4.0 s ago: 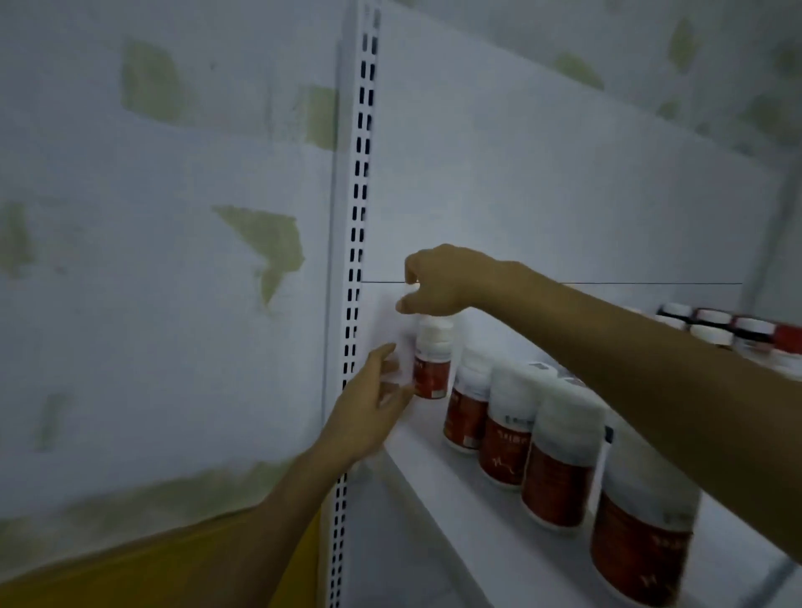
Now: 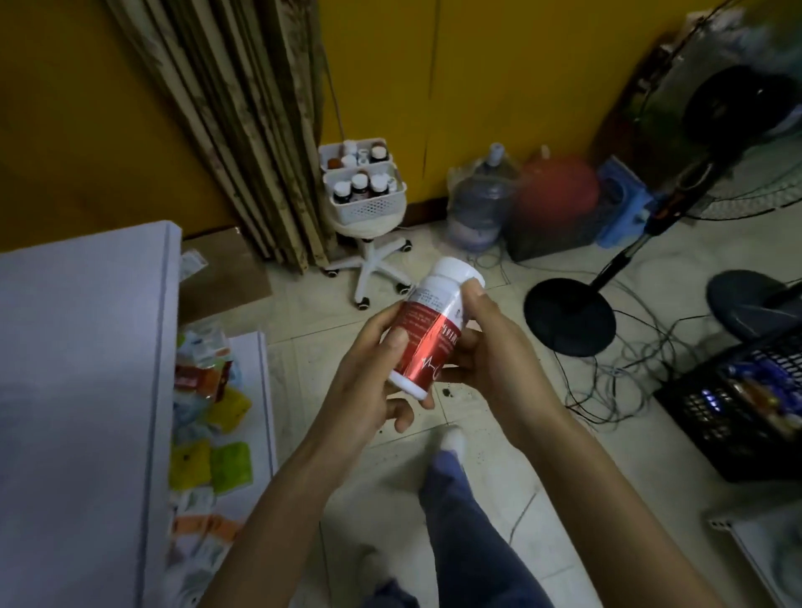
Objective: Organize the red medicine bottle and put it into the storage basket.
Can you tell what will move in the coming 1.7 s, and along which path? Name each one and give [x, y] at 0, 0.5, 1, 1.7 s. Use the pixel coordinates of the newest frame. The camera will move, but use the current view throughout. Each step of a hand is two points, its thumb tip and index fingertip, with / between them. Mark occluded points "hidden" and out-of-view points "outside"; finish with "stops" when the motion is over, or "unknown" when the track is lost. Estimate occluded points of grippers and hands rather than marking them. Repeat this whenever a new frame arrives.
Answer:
red and white medicine bottle: [434, 328] [429, 134] [374, 82] [332, 67]
right hand: [468, 287]/[425, 302] [451, 110]/[439, 125] [392, 60]/[388, 74] [342, 54]/[342, 54]

